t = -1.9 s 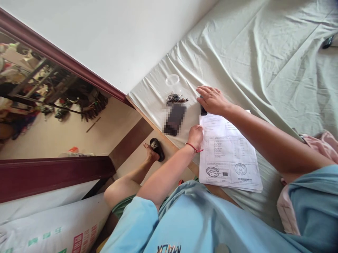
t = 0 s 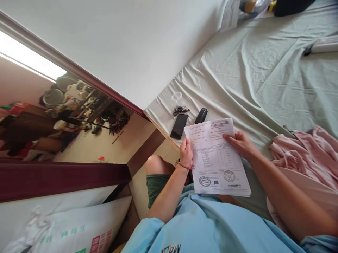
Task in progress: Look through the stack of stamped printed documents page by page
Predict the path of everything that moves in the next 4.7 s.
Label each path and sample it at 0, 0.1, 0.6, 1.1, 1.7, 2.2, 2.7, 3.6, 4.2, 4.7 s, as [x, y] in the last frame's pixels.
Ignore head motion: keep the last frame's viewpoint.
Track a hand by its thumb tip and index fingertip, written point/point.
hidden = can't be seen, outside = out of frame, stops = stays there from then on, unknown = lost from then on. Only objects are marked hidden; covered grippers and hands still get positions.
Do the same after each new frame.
stack of stamped printed documents: [217, 157] [218, 157] [215, 145] [214, 145] [216, 146] [214, 138] [214, 146] [220, 150] [224, 150] [225, 152]
right hand: [223, 136]/[220, 135] [222, 136]/[220, 138] [228, 130]/[224, 130] [227, 130]/[228, 134] [229, 132]/[228, 133] [230, 160]/[226, 163] [233, 131]/[230, 132] [234, 130]/[235, 133] [240, 129]/[239, 130] [238, 128]/[240, 124]

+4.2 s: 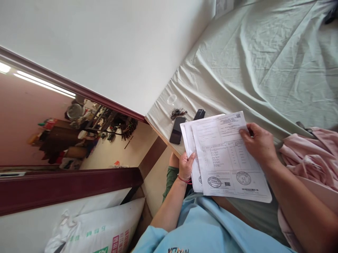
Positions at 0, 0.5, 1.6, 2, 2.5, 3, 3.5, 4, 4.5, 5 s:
stack of stamped printed documents: [224, 155] [226, 157] [226, 159] [227, 159] [225, 158] [224, 158] [224, 161] [225, 161] stops
left hand: [195, 152]/[195, 147] [195, 153]/[194, 147] [191, 152]/[196, 154] [193, 152]/[197, 154] [191, 152]/[196, 152] [191, 152]/[196, 149] [191, 152]/[196, 151] [193, 153]/[197, 156] [195, 154]/[197, 159] [195, 155]/[196, 160]
right hand: [241, 130]/[241, 131] [239, 129]/[243, 123] [242, 130]/[243, 132] [244, 129]/[245, 132] [243, 129]/[246, 132] [244, 129]/[246, 130] [242, 132]/[243, 133] [244, 131]/[246, 132] [242, 133]/[243, 132] [241, 132]/[243, 132]

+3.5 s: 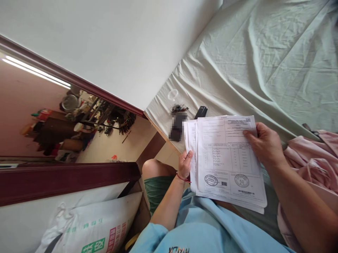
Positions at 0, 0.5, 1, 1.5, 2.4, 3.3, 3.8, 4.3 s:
left hand: [192, 151]/[196, 150] [194, 151]/[197, 155] [196, 152]/[197, 157] [195, 153]/[196, 158] [193, 151]/[196, 154] stops

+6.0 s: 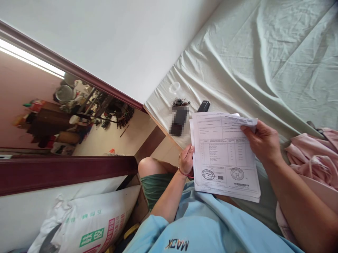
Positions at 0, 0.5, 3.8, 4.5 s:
stack of stamped printed documents: [225, 155] [225, 153] [232, 155] [223, 154]
right hand: [241, 127]/[242, 132] [242, 126]/[241, 128] [258, 123]/[257, 121] [240, 128]/[241, 127]

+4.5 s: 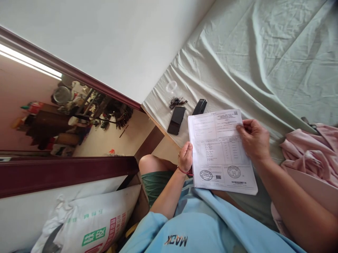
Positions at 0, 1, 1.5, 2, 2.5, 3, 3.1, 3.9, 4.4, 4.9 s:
stack of stamped printed documents: [220, 151] [220, 151] [218, 150] [218, 150] [216, 151] [214, 155] [215, 155] [218, 157] [221, 157] [221, 156]
left hand: [191, 144]/[193, 150] [192, 144]/[193, 151] [189, 145]/[189, 153] [188, 141]/[191, 142] [187, 126]/[196, 128] [186, 125]/[189, 115] [187, 122]/[190, 114] [188, 116]/[194, 120] [193, 118]/[195, 123] [195, 124]/[198, 128]
right hand: [236, 125]/[237, 125] [236, 126]/[237, 126] [237, 122]/[244, 114] [232, 126]/[226, 130] [231, 127]/[224, 128] [228, 130]/[223, 133] [227, 129]/[223, 132] [235, 126]/[231, 132] [235, 124]/[229, 128] [234, 126]/[231, 134]

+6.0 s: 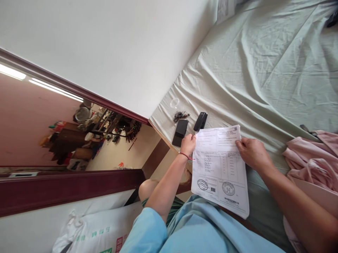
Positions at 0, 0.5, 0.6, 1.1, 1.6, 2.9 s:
left hand: [196, 136]/[195, 140] [197, 131]/[199, 125] [197, 131]/[199, 125] [197, 130]/[199, 124] [194, 135]/[204, 125] [185, 140]/[188, 137]

